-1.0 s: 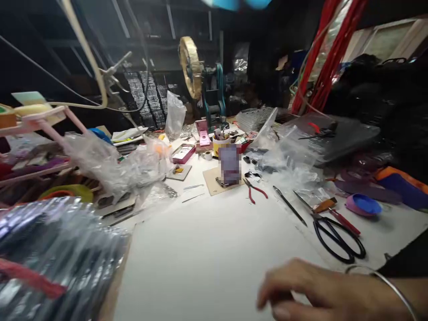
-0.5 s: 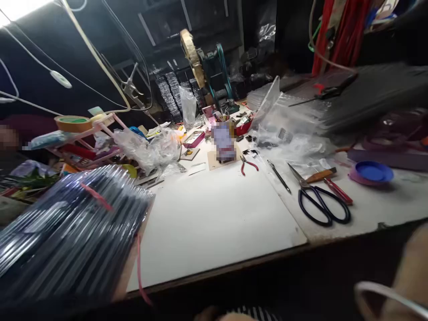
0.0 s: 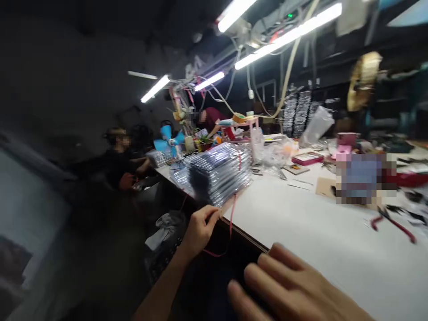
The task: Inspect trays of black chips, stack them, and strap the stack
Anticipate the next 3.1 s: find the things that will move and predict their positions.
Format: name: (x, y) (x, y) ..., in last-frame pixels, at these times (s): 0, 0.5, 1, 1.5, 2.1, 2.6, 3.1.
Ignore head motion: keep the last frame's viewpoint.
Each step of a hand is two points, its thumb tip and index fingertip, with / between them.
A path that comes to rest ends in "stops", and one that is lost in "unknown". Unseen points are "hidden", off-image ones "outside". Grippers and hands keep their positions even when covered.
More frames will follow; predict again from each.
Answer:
clear plastic tray of black chips: (214, 159) (214, 159) (219, 162) (217, 184) (285, 228) (293, 224) (297, 195)
left hand: (221, 213)/(224, 214) (195, 175)/(195, 167) (192, 168)/(194, 166) (180, 178)/(183, 172) (237, 202)/(239, 195) (259, 187)/(264, 192) (256, 186)/(257, 180)

